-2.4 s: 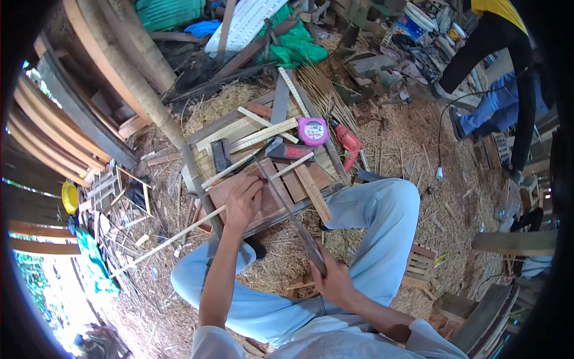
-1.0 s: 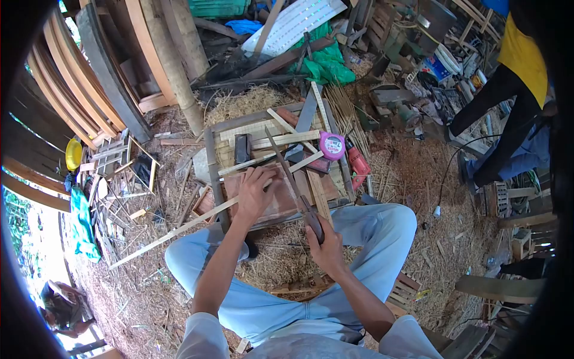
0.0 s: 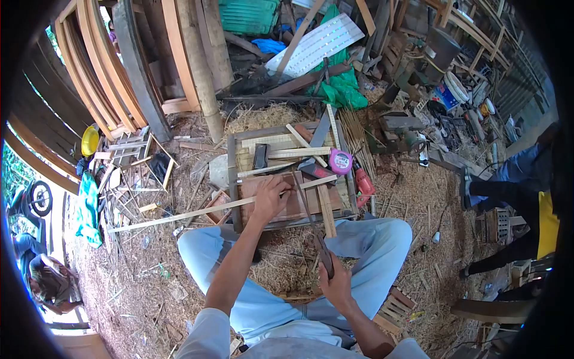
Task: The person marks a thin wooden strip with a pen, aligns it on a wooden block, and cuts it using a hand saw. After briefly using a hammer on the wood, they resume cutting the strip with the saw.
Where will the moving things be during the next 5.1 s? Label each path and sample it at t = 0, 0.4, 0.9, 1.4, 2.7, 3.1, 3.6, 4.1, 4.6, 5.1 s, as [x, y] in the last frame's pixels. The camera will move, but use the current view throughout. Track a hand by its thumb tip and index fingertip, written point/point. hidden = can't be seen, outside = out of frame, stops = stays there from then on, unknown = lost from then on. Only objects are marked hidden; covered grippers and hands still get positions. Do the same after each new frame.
hand saw with dark wooden handle: [313, 227] [324, 214] [320, 217] [309, 212] [298, 176] [299, 183] [296, 184] [312, 214] [315, 222] [305, 191]
left hand: [288, 190]/[287, 186] [294, 181]/[294, 174] [291, 182]/[290, 174] [280, 178]/[278, 176] [285, 191]/[285, 185] [285, 190]/[284, 187] [282, 192]/[284, 185] [285, 191]/[284, 187] [285, 195]/[285, 193] [288, 194]/[288, 188]
right hand: [322, 263]/[330, 246] [334, 245]/[341, 230] [329, 247]/[336, 233] [322, 249]/[331, 233] [306, 207]/[312, 197] [308, 210]/[314, 200] [306, 214]/[311, 199] [324, 249]/[331, 233] [326, 255]/[332, 240] [313, 226]/[321, 213]

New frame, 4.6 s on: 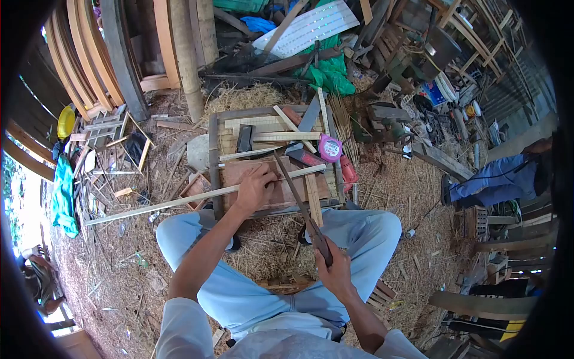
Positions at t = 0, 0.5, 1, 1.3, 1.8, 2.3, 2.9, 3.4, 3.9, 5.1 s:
hand saw with dark wooden handle: [304, 212] [293, 179] [289, 184] [299, 214] [289, 191] [294, 211] [309, 174] [337, 172] [345, 175] [313, 176]
long thin pale wooden strip: [212, 194] [219, 193] [217, 193] [220, 192] [233, 189] [231, 189] [224, 187] [228, 182] [233, 175] [230, 190]
left hand: [271, 181]/[271, 179] [274, 181]/[275, 174] [271, 183]/[272, 175] [271, 184]/[275, 176] [271, 184]/[272, 178] [273, 176]/[273, 171] [272, 171]/[273, 166] [286, 166]/[293, 160] [298, 171]/[308, 161] [283, 179]/[285, 172]
right hand: [316, 248]/[322, 232] [302, 216]/[310, 203] [297, 218]/[304, 203] [306, 248]/[316, 229] [296, 231]/[307, 212] [296, 246]/[308, 228] [321, 216]/[327, 201] [345, 233]/[357, 214] [347, 232]/[358, 215] [319, 212]/[326, 200]

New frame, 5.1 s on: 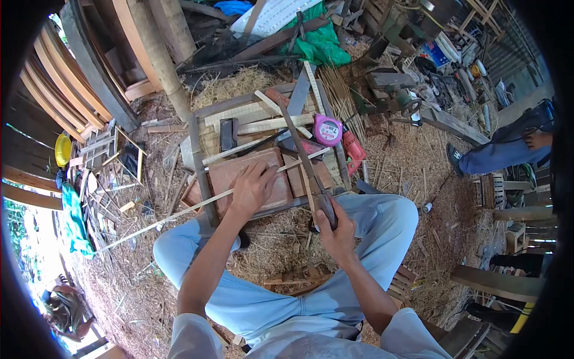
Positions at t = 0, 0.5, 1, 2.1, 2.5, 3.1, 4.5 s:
hand saw with dark wooden handle: [309, 168] [297, 180] [294, 181] [290, 175] [282, 161] [282, 167] [278, 157]
left hand: [275, 175]/[276, 167] [270, 170]/[270, 164] [271, 169]/[269, 161] [270, 169]/[266, 166] stops
right hand: [320, 210]/[328, 193] [312, 223]/[319, 205] [308, 223]/[315, 203] [303, 216]/[310, 195] [296, 200]/[303, 186] [297, 207]/[307, 184] [291, 193]/[298, 173]

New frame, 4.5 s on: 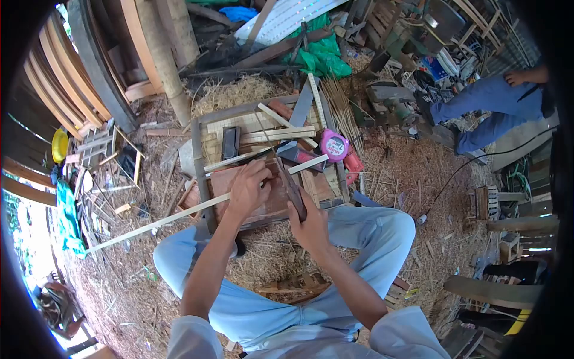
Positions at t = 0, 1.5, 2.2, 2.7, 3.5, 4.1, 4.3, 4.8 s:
hand saw with dark wooden handle: [281, 168] [292, 187] [301, 213] [303, 213] [295, 193] [308, 224] [306, 213] [319, 212]
long thin pale wooden strip: [213, 201] [216, 200] [215, 200] [217, 200] [214, 201] [193, 210] [189, 211] [189, 216]
left hand: [268, 182]/[266, 177] [274, 183]/[272, 178] [274, 182]/[272, 179] [274, 182]/[271, 178] [275, 180]/[271, 177] [277, 178]/[272, 175] [280, 181]/[272, 176] [279, 176]/[282, 166]
right hand: [292, 204]/[299, 184] [300, 227]/[308, 208] [311, 260]/[322, 239] [313, 259]/[323, 240] [304, 235]/[314, 216] [316, 262]/[326, 245] [316, 253]/[324, 236] [332, 261]/[337, 246]

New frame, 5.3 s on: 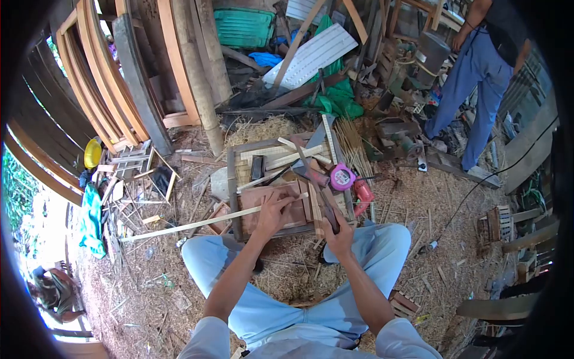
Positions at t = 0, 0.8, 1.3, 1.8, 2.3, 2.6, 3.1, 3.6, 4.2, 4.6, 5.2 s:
hand saw with dark wooden handle: [317, 188] [322, 193] [315, 191] [313, 199] [303, 213] [302, 212] [314, 211] [307, 210] [311, 225] [314, 232] [317, 235]
long thin pale wooden strip: [218, 219] [230, 220] [233, 219] [249, 219] [261, 214] [266, 214] [271, 210] [272, 209] [273, 209] [271, 210] [269, 209]
left hand: [288, 204]/[291, 193] [264, 210]/[265, 202] [236, 197]/[237, 191] [284, 210]/[285, 202] [285, 210]/[289, 205] [284, 211]/[289, 205] [297, 206]/[300, 200] [290, 208]/[295, 202] [292, 208]/[296, 203] [293, 207]/[296, 202] [291, 203]/[295, 198]
right hand: [325, 215]/[332, 201] [329, 218]/[335, 206] [326, 221]/[331, 207] [325, 227]/[331, 213] [308, 245]/[317, 226] [311, 250]/[321, 231] [318, 245]/[328, 228] [311, 247]/[323, 229] [317, 263]/[328, 243] [320, 270]/[331, 250] [326, 270]/[335, 251]

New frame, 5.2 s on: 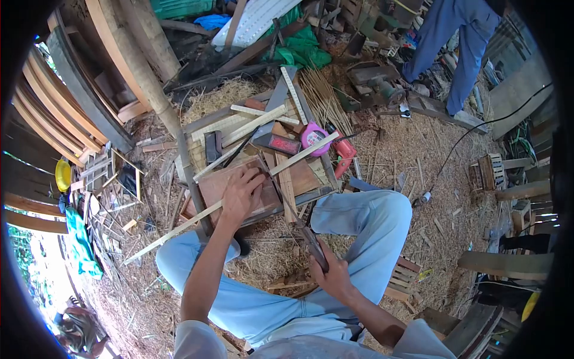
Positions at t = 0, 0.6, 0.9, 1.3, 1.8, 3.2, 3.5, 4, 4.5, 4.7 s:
hand saw with dark wooden handle: [295, 217] [294, 213] [278, 186] [274, 182] [274, 181] [289, 211] [272, 184] [269, 179] [269, 181] [286, 210]
long thin pale wooden strip: [232, 197] [234, 195] [233, 196] [231, 195] [226, 196] [220, 205] [219, 206] [223, 203] stops
right hand: [313, 257]/[320, 233] [310, 249]/[317, 227] [296, 229]/[302, 207] [292, 224]/[298, 200] [291, 221]/[296, 199] [303, 250]/[309, 229] [288, 221]/[295, 202] [285, 219]/[290, 198] [285, 220]/[291, 197] [301, 247]/[307, 224]

